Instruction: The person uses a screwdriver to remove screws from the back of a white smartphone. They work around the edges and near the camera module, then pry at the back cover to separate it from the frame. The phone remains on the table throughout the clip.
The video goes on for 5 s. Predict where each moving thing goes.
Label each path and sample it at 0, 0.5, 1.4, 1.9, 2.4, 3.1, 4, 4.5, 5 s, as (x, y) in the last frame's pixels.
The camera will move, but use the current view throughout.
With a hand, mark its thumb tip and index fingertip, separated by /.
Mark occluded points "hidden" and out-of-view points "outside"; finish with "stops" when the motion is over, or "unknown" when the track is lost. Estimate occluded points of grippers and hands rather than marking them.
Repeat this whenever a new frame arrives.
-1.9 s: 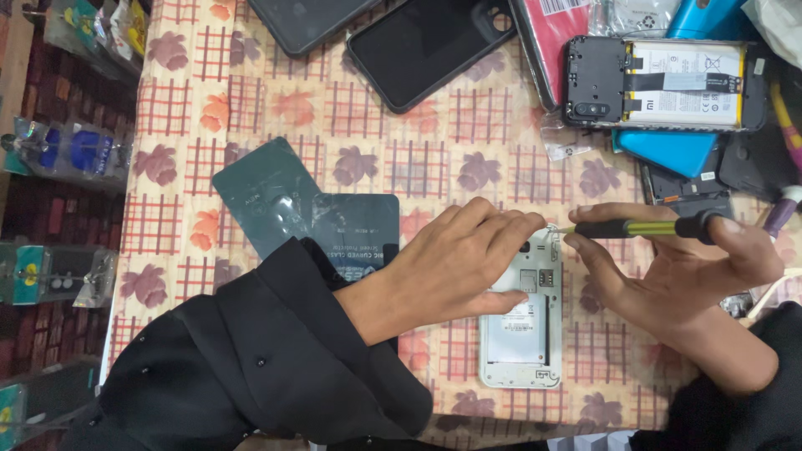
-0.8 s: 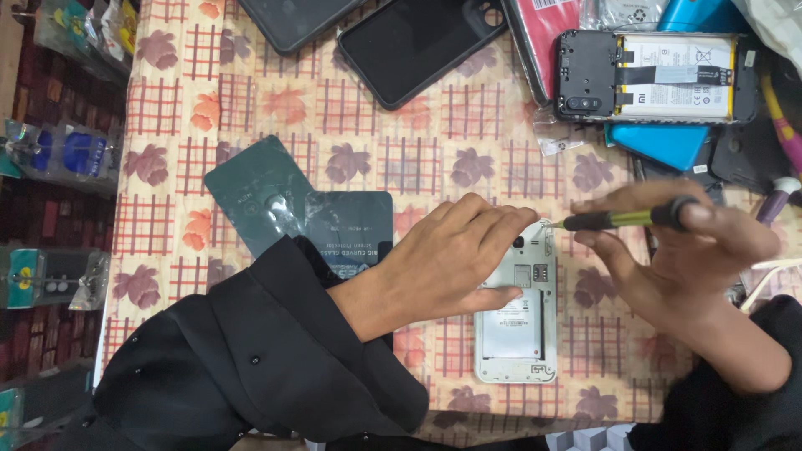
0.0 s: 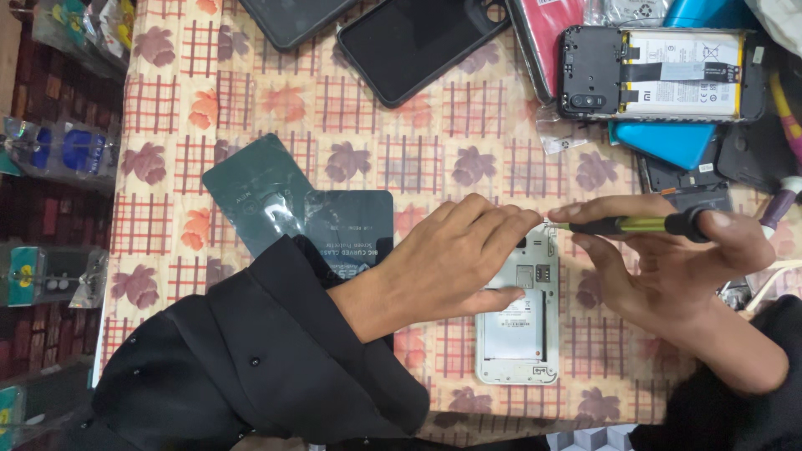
black and yellow-green screwdriver: (635, 225) (627, 227) (630, 227) (628, 236) (633, 227) (642, 245) (609, 270) (592, 266) (600, 262)
right hand: (581, 234)/(665, 214) (594, 246)/(695, 221) (580, 234)/(669, 212) (592, 238)/(651, 205) (582, 233)/(657, 217) (587, 253)/(712, 231) (579, 266)/(673, 250) (571, 280)/(646, 262) (574, 280)/(675, 263)

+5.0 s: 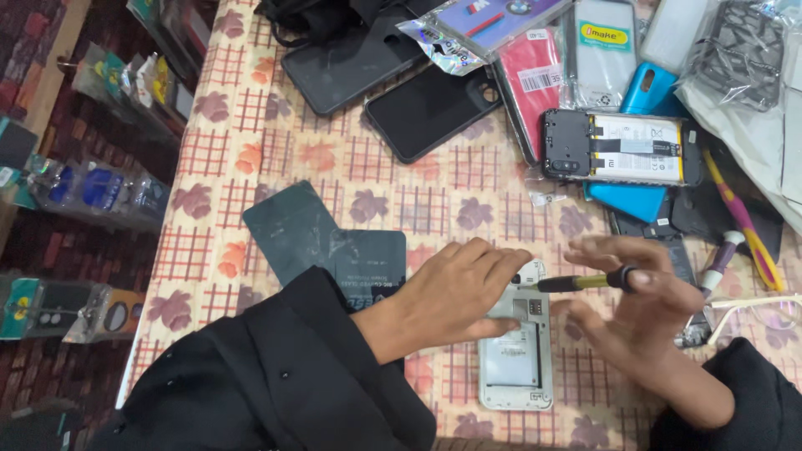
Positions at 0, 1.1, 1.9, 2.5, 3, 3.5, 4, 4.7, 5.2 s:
black and yellow-green screwdriver: (583, 282) (591, 284) (590, 271) (579, 278) (587, 287) (580, 291) (582, 294) (642, 247) (612, 290)
left hand: (513, 330)/(525, 251) (519, 327)/(516, 226) (521, 323)/(518, 226) (521, 323)/(518, 227) (520, 330)/(518, 231) (524, 326)/(527, 236) (523, 326)/(524, 235) (526, 332)/(522, 261) (512, 291)/(514, 230)
right hand: (562, 301)/(636, 276) (567, 295)/(642, 274) (570, 296)/(631, 264) (555, 303)/(619, 273) (566, 299)/(625, 279) (546, 312)/(620, 288) (561, 292)/(602, 266) (605, 255)/(708, 231) (600, 310)/(654, 295)

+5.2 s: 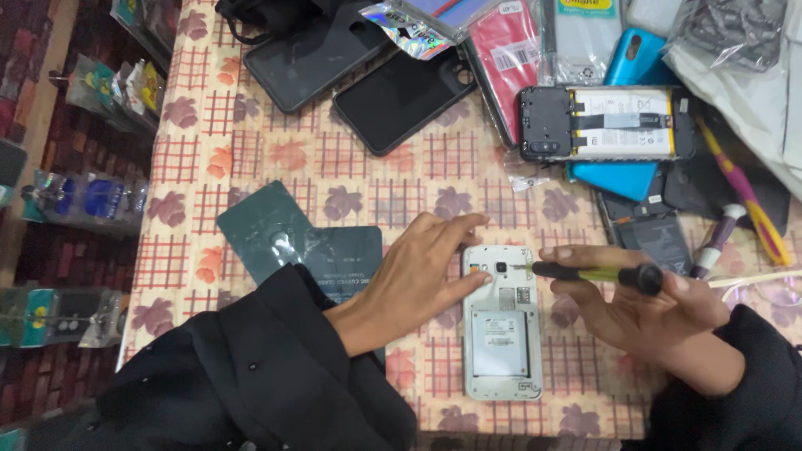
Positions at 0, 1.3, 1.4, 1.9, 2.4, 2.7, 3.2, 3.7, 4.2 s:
black and yellow-green screwdriver: (589, 273) (519, 242) (519, 243) (517, 241) (503, 236) (498, 245) (510, 251) (509, 237) (501, 233)
right hand: (580, 295)/(629, 275) (504, 255)/(558, 230) (502, 258)/(555, 234) (504, 255)/(553, 227) (497, 256)/(529, 217) (491, 262)/(519, 230) (491, 262)/(556, 234) (505, 267)/(542, 234) (502, 244)/(534, 205)

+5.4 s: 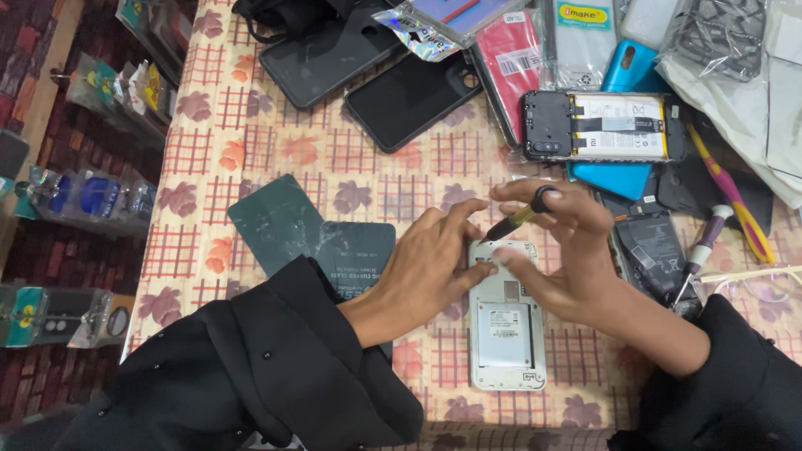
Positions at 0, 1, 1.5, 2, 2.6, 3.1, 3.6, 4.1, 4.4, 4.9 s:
black and yellow-green screwdriver: (519, 218) (515, 220) (524, 229) (512, 231) (595, 223) (549, 217) (559, 219) (549, 238) (550, 237) (558, 228)
left hand: (488, 272)/(482, 203) (488, 270)/(479, 202) (489, 274)/(480, 202) (494, 268)/(478, 202) (488, 271)/(479, 204) (469, 261)/(492, 189) (480, 245)/(525, 196) (480, 248)/(515, 207) (481, 251)/(518, 205) (470, 266)/(500, 206)
right hand: (504, 251)/(552, 209) (492, 261)/(543, 209) (501, 249)/(540, 215) (490, 261)/(535, 220) (541, 235)/(628, 209) (527, 241)/(573, 190) (533, 242)/(586, 188) (524, 257)/(566, 220) (524, 256)/(569, 225) (530, 249)/(587, 205)

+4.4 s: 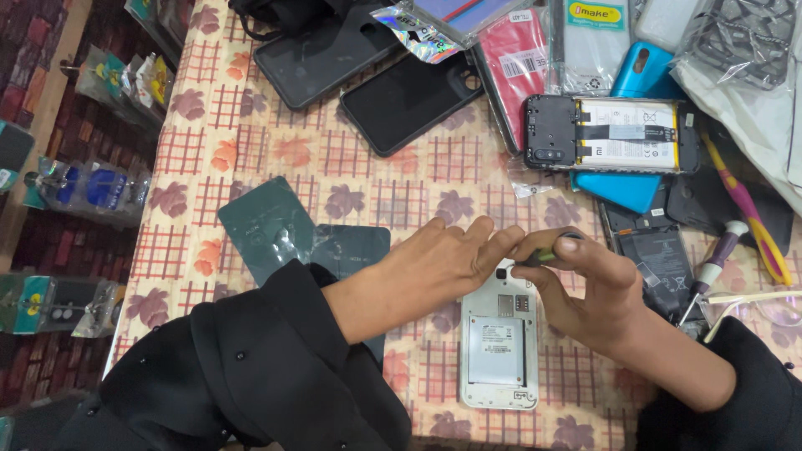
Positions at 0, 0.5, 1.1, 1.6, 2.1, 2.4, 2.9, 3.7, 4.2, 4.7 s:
black and yellow-green screwdriver: (546, 253) (556, 244) (562, 255) (565, 249) (566, 242) (567, 240) (567, 232) (545, 272) stops
left hand: (478, 263)/(516, 217) (466, 278)/(498, 218) (455, 274)/(483, 217) (454, 279)/(480, 227) (451, 255)/(472, 200) (454, 266)/(504, 218) (472, 263)/(518, 210) (475, 268)/(512, 230) (465, 266)/(513, 223) (471, 265)/(518, 230)
right hand: (521, 270)/(564, 243) (528, 263)/(585, 223) (526, 265)/(590, 244) (528, 262)/(599, 232) (539, 260)/(600, 223) (537, 257)/(604, 218) (533, 256)/(601, 207) (517, 275)/(573, 270) (514, 279)/(568, 277) (517, 277)/(567, 275)

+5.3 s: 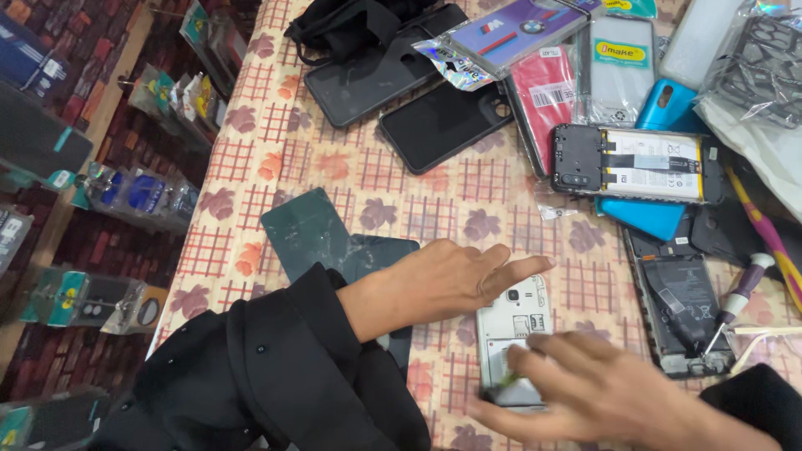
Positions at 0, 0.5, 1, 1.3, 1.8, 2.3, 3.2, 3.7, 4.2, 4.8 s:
black and yellow-green screwdriver: (504, 381) (469, 381) (471, 377) (470, 376) (472, 376) (473, 376) (472, 379) (568, 332) (588, 333) (527, 383)
white smartphone with back cover off: (515, 341) (506, 357) stops
left hand: (496, 287)/(547, 252) (497, 286)/(548, 243) (487, 288)/(526, 247) (486, 285)/(527, 251) (453, 251)/(480, 212) (466, 243)/(486, 212) (504, 302)/(539, 266) (507, 307)/(523, 296) (502, 303)/(518, 298) (511, 310)/(523, 305)
right hand: (524, 393)/(485, 396) (487, 411)/(444, 388) (486, 408)/(445, 382) (486, 407)/(442, 381) (497, 403)/(445, 379) (494, 402)/(445, 383) (493, 408)/(449, 388) (566, 356)/(580, 324) (606, 348)/(539, 319) (545, 420)/(526, 392)

